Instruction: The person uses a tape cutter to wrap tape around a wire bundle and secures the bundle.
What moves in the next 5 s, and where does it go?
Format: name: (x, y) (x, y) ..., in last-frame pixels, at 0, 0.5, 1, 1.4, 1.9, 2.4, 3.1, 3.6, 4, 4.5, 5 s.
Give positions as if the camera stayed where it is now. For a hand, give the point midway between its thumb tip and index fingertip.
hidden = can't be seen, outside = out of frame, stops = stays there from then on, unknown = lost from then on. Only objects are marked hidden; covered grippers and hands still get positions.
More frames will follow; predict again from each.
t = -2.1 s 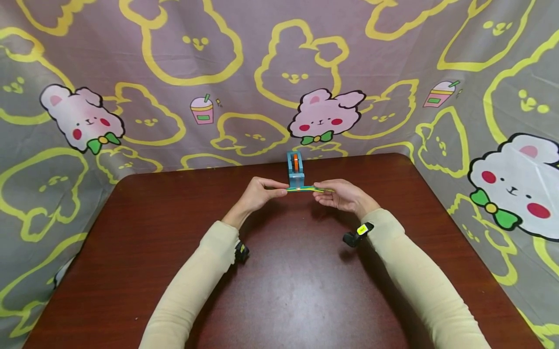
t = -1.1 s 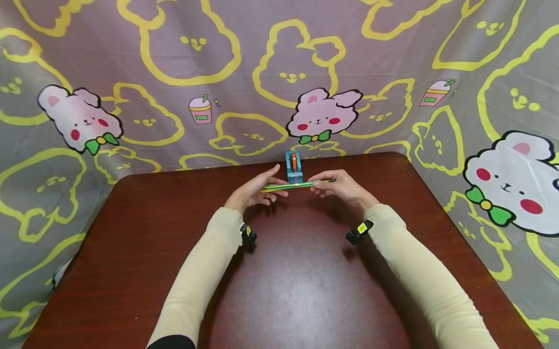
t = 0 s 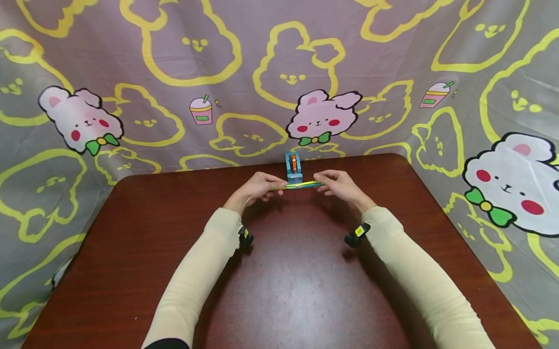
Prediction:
left hand: (287, 185) (287, 184) (287, 185) (287, 185) (277, 174) (279, 178) stops
right hand: (314, 176) (318, 171) (311, 179) (312, 181) (309, 180) (308, 179) (311, 181) (309, 181) (304, 185) (295, 182) (296, 184)

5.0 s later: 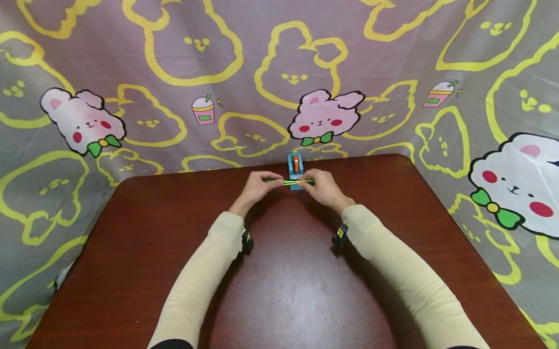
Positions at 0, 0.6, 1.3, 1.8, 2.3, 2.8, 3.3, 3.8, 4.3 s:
green and yellow wire bundle: (290, 182) (292, 186) (293, 187) (293, 187) (292, 188) (290, 196) (294, 195) stops
left hand: (283, 179) (290, 175) (294, 177) (294, 177) (294, 177) (294, 176) (291, 176) (290, 187) (290, 195)
right hand: (298, 184) (300, 187) (299, 188) (299, 188) (299, 189) (296, 195) (301, 197) (303, 196) (307, 195)

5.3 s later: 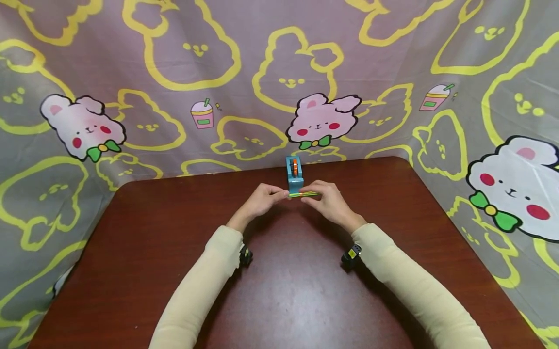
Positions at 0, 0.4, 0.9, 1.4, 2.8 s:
left hand: (289, 196) (289, 195) (291, 198) (291, 201) (275, 193)
right hand: (300, 197) (299, 197) (301, 203) (304, 208) (319, 189)

